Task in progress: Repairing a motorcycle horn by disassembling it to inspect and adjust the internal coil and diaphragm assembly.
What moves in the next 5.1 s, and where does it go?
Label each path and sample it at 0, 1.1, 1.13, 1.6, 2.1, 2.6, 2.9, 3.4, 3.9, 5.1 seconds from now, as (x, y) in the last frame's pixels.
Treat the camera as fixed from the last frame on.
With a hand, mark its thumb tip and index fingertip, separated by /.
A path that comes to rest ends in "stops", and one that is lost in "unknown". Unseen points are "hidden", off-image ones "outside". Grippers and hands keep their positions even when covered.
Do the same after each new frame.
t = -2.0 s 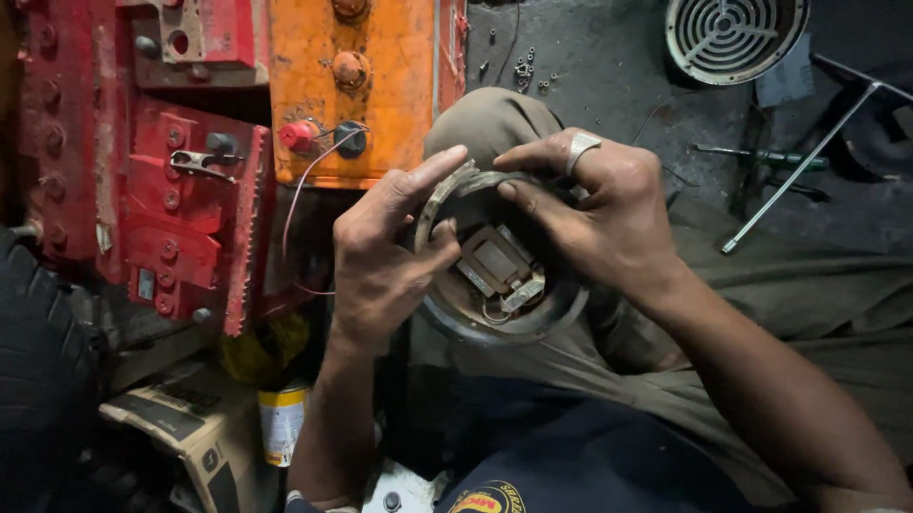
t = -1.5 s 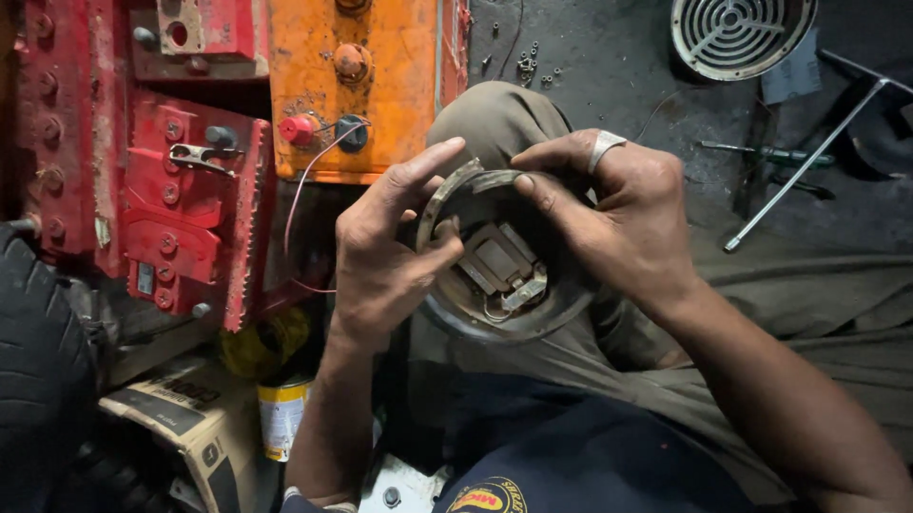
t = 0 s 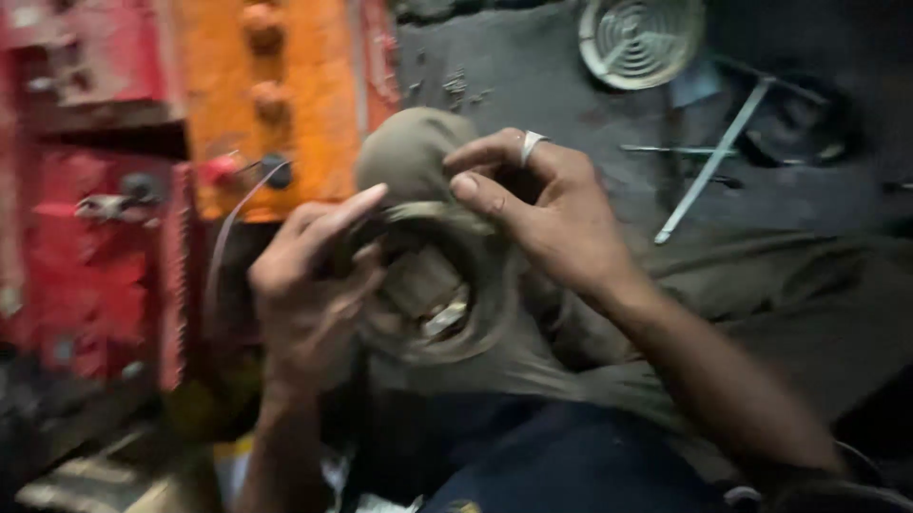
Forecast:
round metal horn housing with coil: (425, 285) (401, 288) (399, 288) (400, 277) (401, 272) (420, 275) (419, 274) stops
thin beige gasket ring: (382, 218) (338, 229) (336, 229) (336, 226) (333, 222) (356, 234) (358, 236) (359, 236) (357, 232) (360, 226)
left hand: (378, 258)/(376, 193) (341, 262)/(279, 189) (340, 263)/(278, 191) (345, 257)/(285, 181) (348, 256)/(284, 178) (366, 256)/(302, 185) (368, 257)/(301, 186) (370, 259)/(301, 187) (368, 252)/(299, 182) (373, 247)/(300, 169)
right hand: (466, 190)/(463, 171) (467, 101)/(454, 88) (464, 107)/(448, 93) (418, 110)/(414, 106) (454, 101)/(455, 91) (440, 205)/(437, 205) (442, 214)/(436, 216) (443, 219)/(439, 223) (454, 201)/(448, 219) (457, 224)/(454, 221)

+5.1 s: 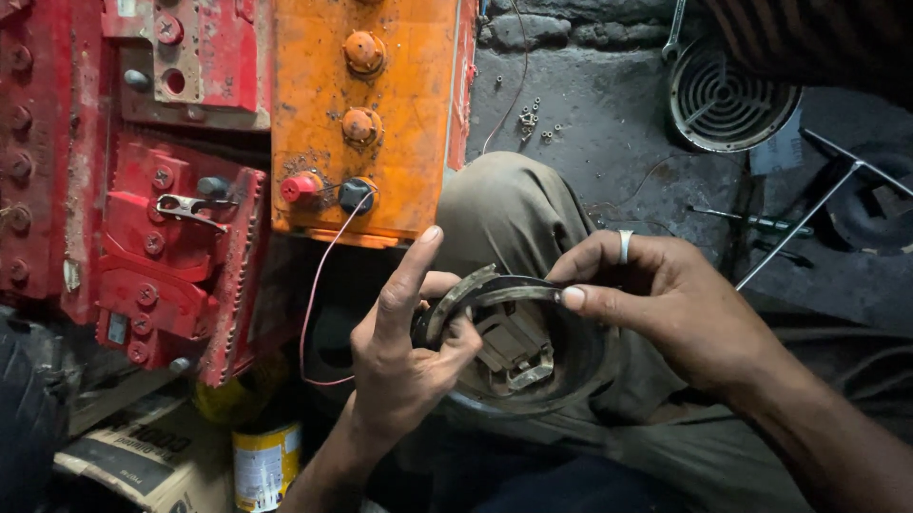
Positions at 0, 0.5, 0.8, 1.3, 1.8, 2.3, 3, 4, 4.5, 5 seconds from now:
round metal horn housing with coil: (519, 345) (523, 342) (531, 342) (531, 345) (538, 346) (534, 351) (526, 353) (559, 361) (554, 323) (526, 273)
thin beige gasket ring: (464, 288) (455, 287) (461, 303) (475, 307) (486, 298) (476, 301) (469, 314) (514, 309) (500, 259) (463, 210)
left hand: (468, 307)/(426, 234) (471, 313)/(420, 235) (472, 326)/(406, 262) (450, 333)/(440, 215) (434, 332)/(522, 260) (453, 401)/(506, 269) (447, 395)/(502, 280) (472, 431)/(491, 274) (415, 295)/(469, 209) (433, 257)/(468, 217)
right hand: (567, 303)/(556, 292) (566, 286)/(549, 272) (560, 273)/(545, 265) (552, 282)/(534, 277) (538, 271)/(531, 244) (535, 268)/(528, 232) (522, 302)/(516, 275) (611, 395)/(598, 353) (621, 340)/(593, 310) (600, 324)/(574, 268)

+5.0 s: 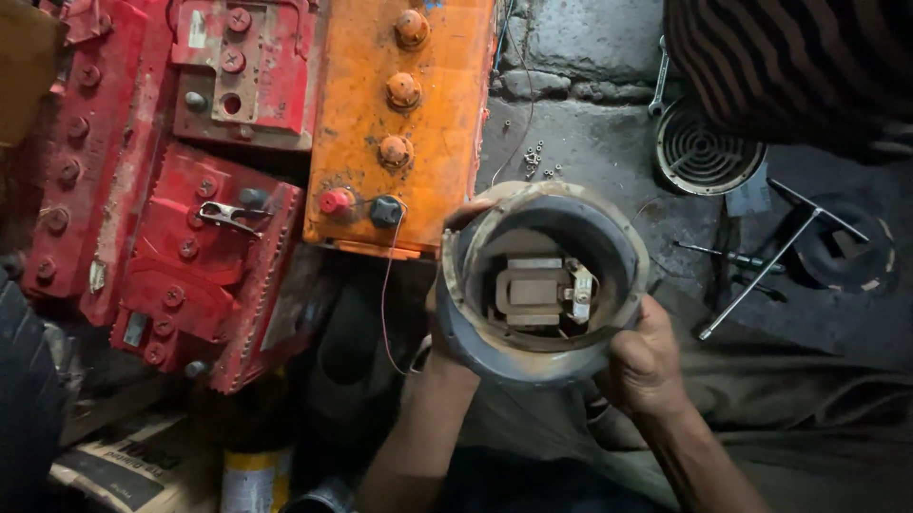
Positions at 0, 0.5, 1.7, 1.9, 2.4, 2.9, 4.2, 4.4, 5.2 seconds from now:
round metal horn housing with coil: (541, 288) (543, 294) (561, 310) (563, 312) (570, 313) (570, 317) (567, 315) (570, 318) (540, 340)
thin beige gasket ring: (485, 228) (486, 232) (512, 260) (514, 261) (522, 262) (526, 263) (530, 261) (533, 260) (509, 277)
left hand: (457, 269)/(488, 235) (451, 256)/(487, 226) (503, 251)/(513, 230) (502, 257)/(512, 236) (509, 260)/(520, 242) (511, 264)/(515, 244) (463, 280)/(527, 252) (463, 288)/(524, 253) (433, 282)/(509, 252)
right hand: (606, 337)/(583, 286) (604, 319)/(585, 282) (641, 329)/(602, 312) (651, 330)/(600, 311) (653, 328)/(606, 307) (643, 328)/(610, 311) (628, 330)/(603, 303) (644, 331)/(602, 306) (616, 294)/(589, 239)

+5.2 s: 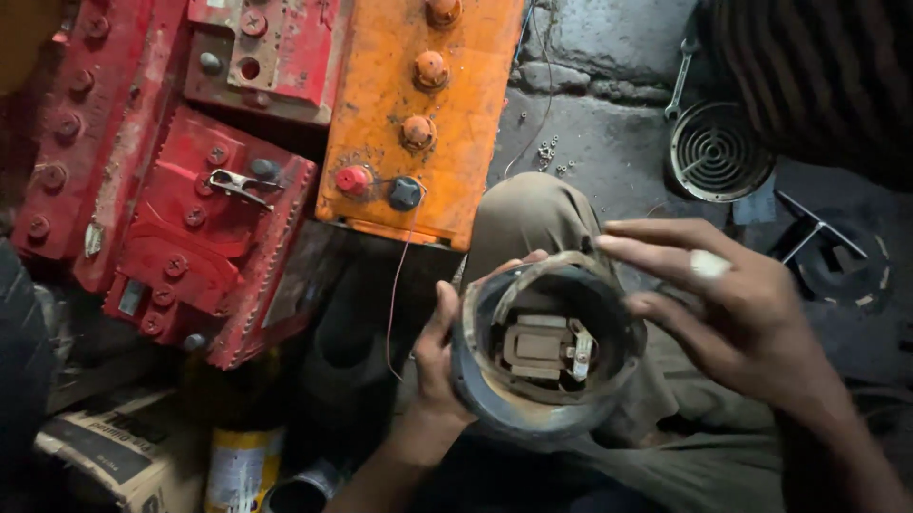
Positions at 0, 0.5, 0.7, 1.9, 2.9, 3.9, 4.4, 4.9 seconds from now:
round metal horn housing with coil: (546, 346) (538, 343) (535, 342) (537, 341) (540, 340) (545, 325) (549, 311) (554, 312)
thin beige gasket ring: (519, 281) (504, 291) (500, 291) (487, 279) (492, 283) (491, 271) (490, 279) (484, 280)
left hand: (442, 280)/(520, 256) (422, 288)/(525, 256) (433, 285)/(526, 254) (439, 290)/(532, 256) (443, 295)/(532, 254) (441, 274)/(536, 247) stops
right hand: (630, 306)/(607, 249) (551, 284)/(538, 253) (551, 283)/(538, 255) (531, 280)/(519, 251) (538, 280)/(522, 247) (541, 371)/(540, 329) (507, 382)/(497, 350) (520, 376)/(487, 318)

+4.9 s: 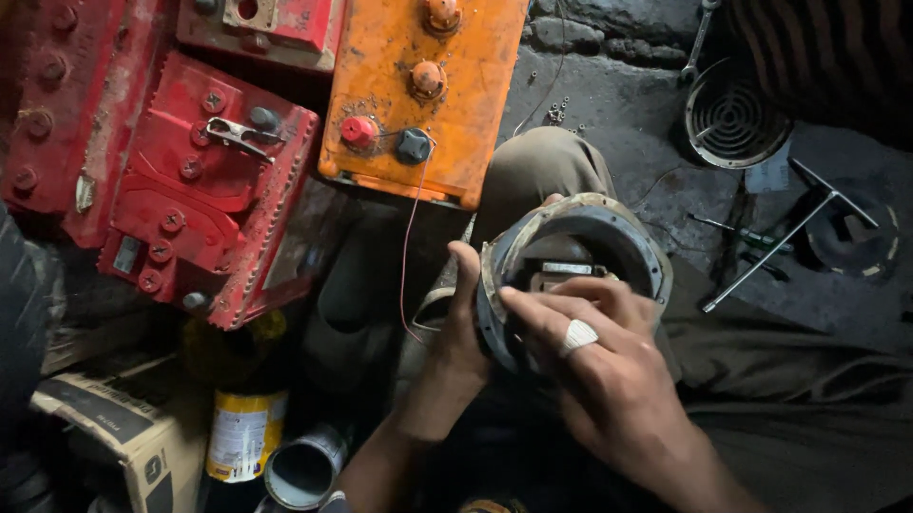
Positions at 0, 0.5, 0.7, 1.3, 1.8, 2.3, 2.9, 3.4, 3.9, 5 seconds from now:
round metal horn housing with coil: (573, 288) (578, 288) (579, 288) (567, 295) (560, 296) (560, 294) (558, 297) stops
thin beige gasket ring: (506, 251) (520, 255) (519, 254) (487, 272) (483, 271) (485, 267) (487, 269) (484, 272) (482, 271) (473, 271)
left hand: (451, 245)/(556, 218) (510, 264)/(548, 217) (512, 268)/(547, 222) (491, 266)/(532, 237) (477, 274)/(511, 271) (483, 268)/(517, 260) (502, 286)/(519, 275) (484, 268)/(518, 251) (485, 269)/(521, 255) (483, 272)/(511, 270)
right hand: (539, 353)/(510, 292) (514, 346)/(509, 287) (520, 364)/(506, 304) (657, 197)/(628, 199) (666, 242)/(645, 239) (687, 273)/(674, 280) (687, 273)/(675, 284) (668, 252)/(663, 261) (673, 261)/(663, 269) (716, 283)/(709, 273)

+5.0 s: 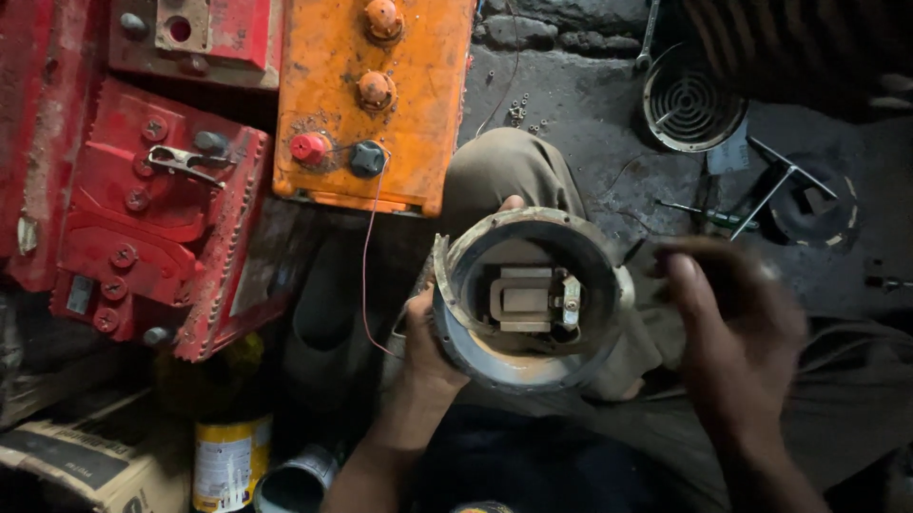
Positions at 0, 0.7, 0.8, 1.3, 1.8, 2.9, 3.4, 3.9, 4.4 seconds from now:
thin beige gasket ring: (442, 276) (449, 271) (449, 271) (452, 273) (458, 276) (479, 279) (477, 280) (470, 307) (468, 328)
left hand: (452, 276)/(479, 272) (455, 266)/(488, 250) (458, 266)/(493, 256) (460, 266)/(495, 247) (474, 269)/(506, 229) (454, 280)/(496, 253) (457, 277)/(517, 211) (469, 270)/(517, 209) (473, 261)/(514, 226)
right hand: (672, 269)/(666, 258) (610, 389)/(569, 349) (617, 384)/(576, 351) (626, 392)/(617, 382) (618, 416)/(591, 385) (625, 388)/(578, 374) (531, 418)/(523, 365) (544, 409)/(513, 372) (527, 412)/(487, 381)

